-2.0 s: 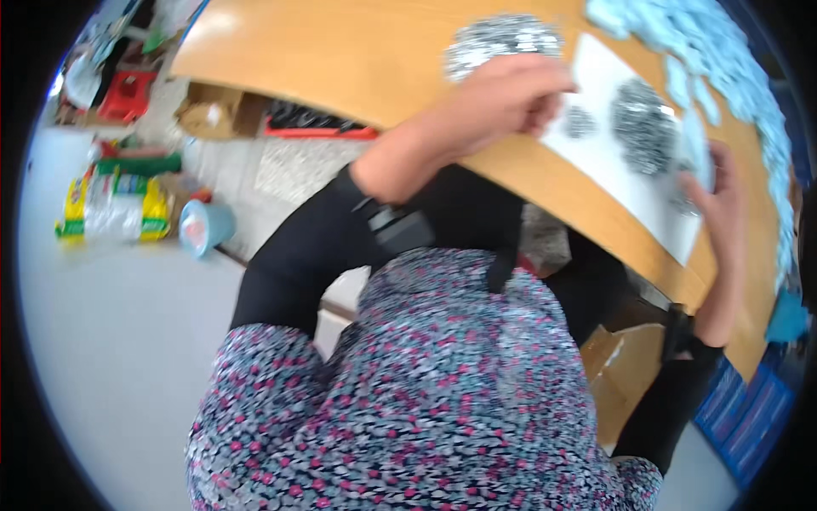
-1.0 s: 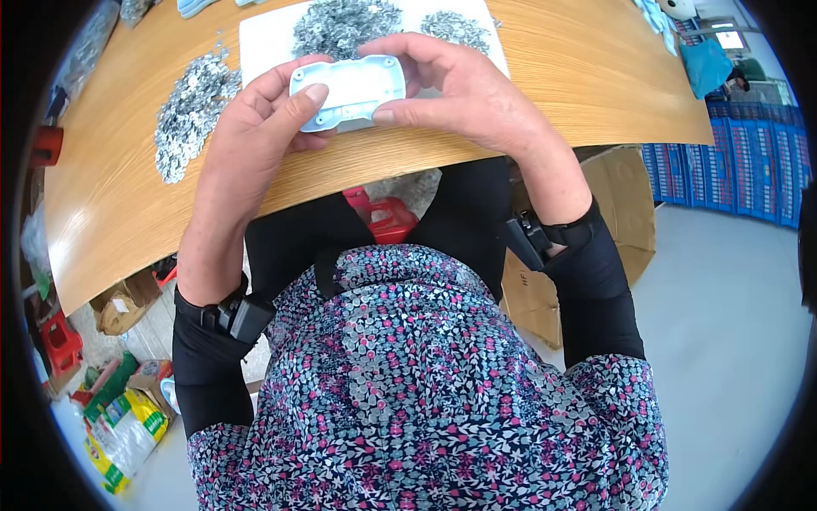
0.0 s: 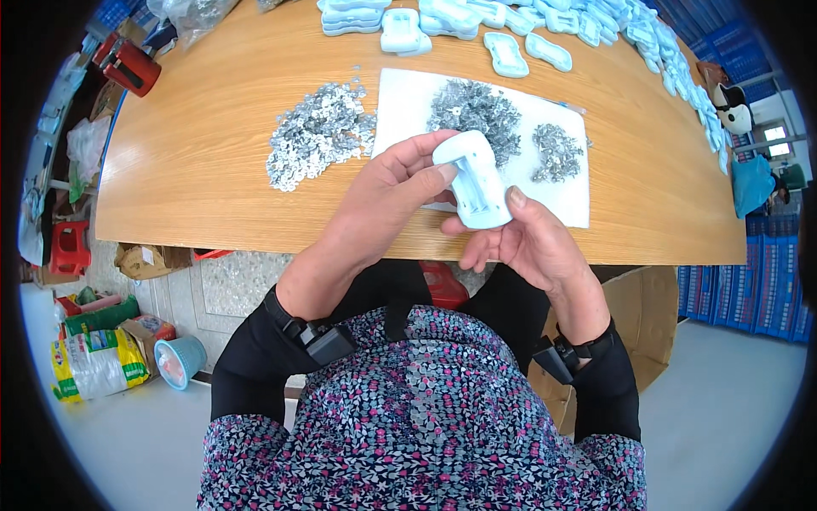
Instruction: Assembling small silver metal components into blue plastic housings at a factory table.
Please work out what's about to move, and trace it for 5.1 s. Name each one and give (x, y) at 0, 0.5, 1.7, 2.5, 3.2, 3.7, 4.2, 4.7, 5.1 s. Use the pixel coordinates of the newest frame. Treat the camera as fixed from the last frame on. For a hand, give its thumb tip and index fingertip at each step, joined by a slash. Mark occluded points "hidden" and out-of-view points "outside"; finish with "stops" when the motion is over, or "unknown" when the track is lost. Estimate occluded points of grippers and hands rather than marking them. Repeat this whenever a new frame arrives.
light blue plastic housing: (472, 180) (466, 178) (406, 171) (445, 177) (448, 177) (453, 199) (456, 210) stops
small silver metal contact: hidden hidden hidden (492, 203) (488, 193) (491, 179) (468, 184) stops
left hand: (447, 168)/(458, 139) (439, 157)/(454, 139) (410, 151)/(438, 129) (477, 185)/(477, 153) (477, 192)/(479, 153) (435, 148)/(481, 165) (442, 161)/(475, 172) (443, 166)/(481, 177) (443, 163)/(480, 177)
right hand: (510, 189)/(464, 199) (494, 200)/(472, 193) (555, 185)/(555, 175) (507, 211)/(510, 194) (504, 200)/(509, 186) (505, 186)/(507, 184) (485, 193)/(489, 190) stops

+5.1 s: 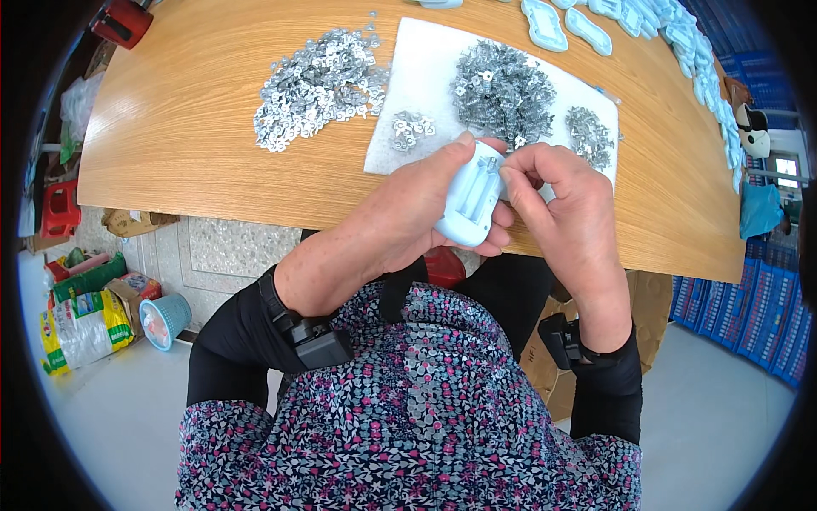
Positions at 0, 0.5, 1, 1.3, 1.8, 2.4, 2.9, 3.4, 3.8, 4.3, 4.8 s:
light blue plastic housing: (472, 193) (476, 197) (468, 194) (463, 192) (470, 192) (501, 187) (456, 169) (448, 168) stops
left hand: (464, 136)/(501, 157) (468, 138)/(502, 161) (489, 164)/(498, 157) (475, 144)/(502, 157) (468, 138)/(505, 154) (495, 184)/(486, 145) (471, 151)/(474, 124) (571, 325)/(595, 285) (572, 305)/(601, 277) (577, 316)/(603, 291) (563, 308)/(601, 278)
right hand: (511, 176)/(517, 174) (516, 177)/(526, 171) (582, 135)/(558, 140) (675, 136)/(643, 133) (599, 137)/(578, 144) (534, 158)/(525, 150) (699, 135)/(671, 128) (733, 142)/(728, 138) (706, 135)/(704, 131) (696, 142)/(698, 128) (677, 136)/(676, 125)

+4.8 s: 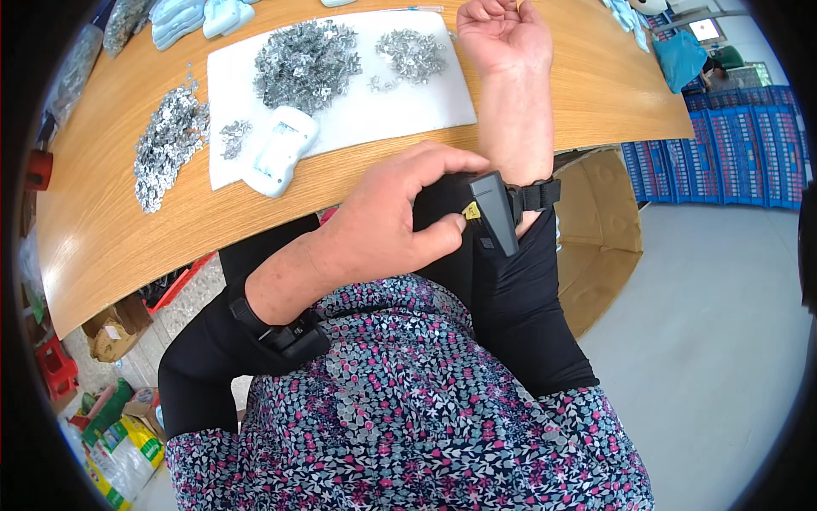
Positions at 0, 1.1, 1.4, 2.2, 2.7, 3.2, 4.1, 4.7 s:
left hand: (451, 220)/(479, 169) (481, 207)/(501, 179) (488, 244)/(501, 232) (496, 272)/(495, 257) (505, 274)/(511, 264) (486, 260)/(489, 257) (472, 234)/(474, 226) (466, 250)/(470, 248)
right hand: (520, 4)/outside (524, 24)/(510, 17) (555, 35)/(545, 21) (544, 42)/(536, 32) (544, 51)/(535, 43) (549, 41)/(541, 30) (551, 44)/(539, 33) (424, 31)/(389, 56)

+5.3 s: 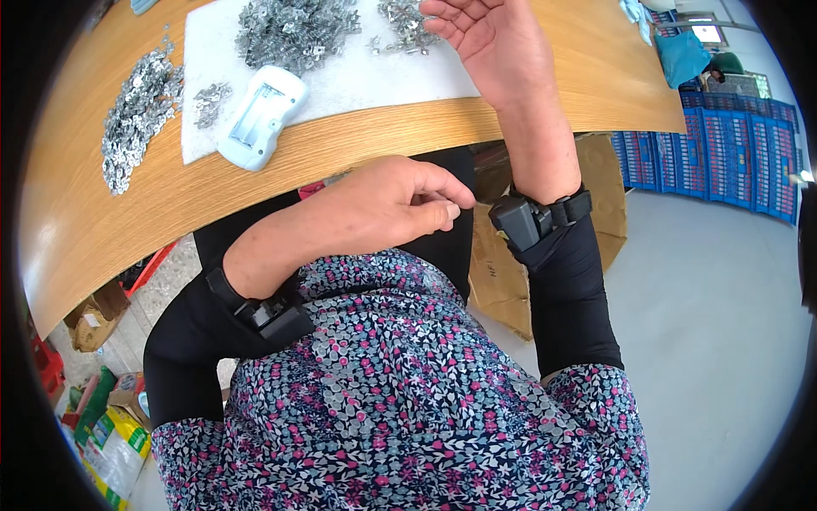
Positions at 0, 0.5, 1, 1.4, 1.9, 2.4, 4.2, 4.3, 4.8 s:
left hand: (446, 210)/(460, 204) outside/(440, 30) unknown
right hand: outside outside (682, 28)/(649, 53) (650, 33)/(593, 51) (598, 1)/outside (676, 47)/(603, 55) (714, 46)/(682, 110) (713, 42)/(685, 110) outside

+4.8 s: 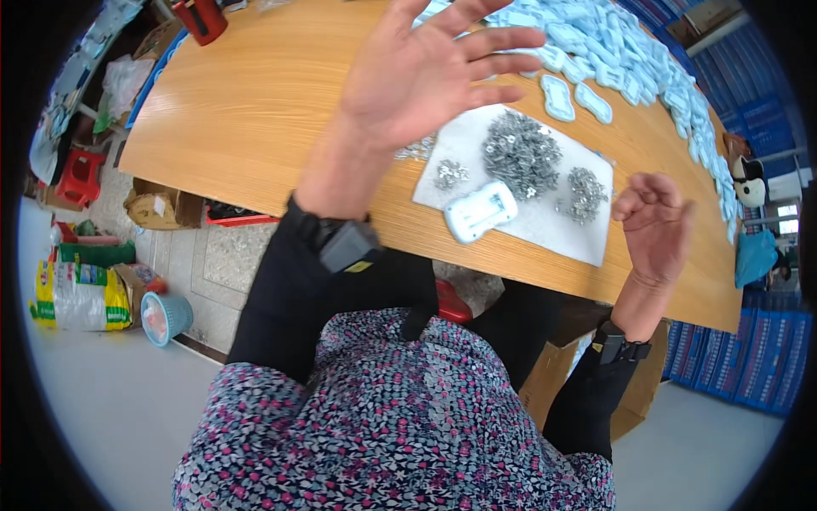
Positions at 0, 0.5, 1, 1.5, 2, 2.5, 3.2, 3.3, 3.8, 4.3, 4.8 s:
light blue plastic housing: (481, 211) (481, 211) (523, 199) (543, 226) (507, 223) (503, 217) (534, 243) (530, 257) (488, 269) (470, 215) (470, 216)
left hand: outside/(507, 4) (493, 229)/(513, 184) (513, 224)/(541, 159) (535, 218)/(542, 178) (511, 184)/(533, 200) (502, 176)/(526, 189) (515, 173)/(551, 187) (515, 178)/(550, 197) (498, 277)/(518, 267) (467, 170)/(504, 183) (457, 165)/(504, 185)
right hand: (685, 200)/(652, 180) (625, 232)/(605, 238) (620, 230)/(604, 226) (561, 235)/(548, 216) (588, 237)/(578, 228) (591, 230)/(575, 224) (546, 266)/(541, 240) (551, 275)/(547, 249) (572, 234)/(574, 222) (574, 212)/(576, 205) (560, 219)/(561, 217)

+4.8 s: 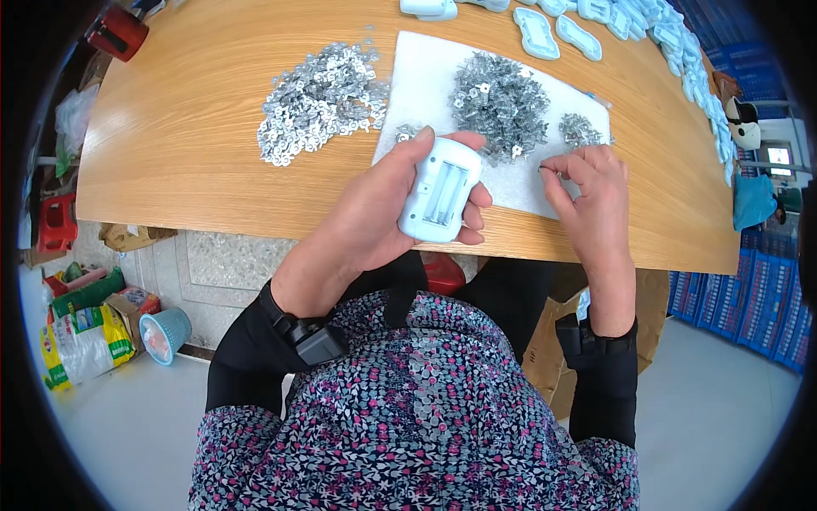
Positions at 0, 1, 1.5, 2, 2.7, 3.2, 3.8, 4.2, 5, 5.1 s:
light blue plastic housing: (440, 190) (394, 173) (422, 181) (468, 176) (465, 190) (469, 199) (476, 207) (488, 223) (429, 238) (397, 213)
small silver metal contact: hidden hidden (513, 171) (512, 183) (516, 177) (489, 170) (489, 180) hidden hidden hidden
left hand: (415, 129)/(479, 144) (352, 116)/(426, 109) (432, 160)/(462, 137) (501, 184)/(507, 146) (481, 151)/(504, 151) (456, 142)/(505, 161) (471, 150)/(506, 162) (480, 193)/(506, 166) (431, 196)/(461, 167) (390, 168)/(418, 139)
right hand: (552, 176)/(553, 173) (509, 173)/(512, 173) (526, 186)/(532, 179) (525, 205)/(533, 194) (532, 177)/(528, 176) (504, 173)/(507, 168) (514, 171)/(514, 160) (515, 183)/(506, 179) (499, 190)/(488, 169) (482, 162)/(477, 149)

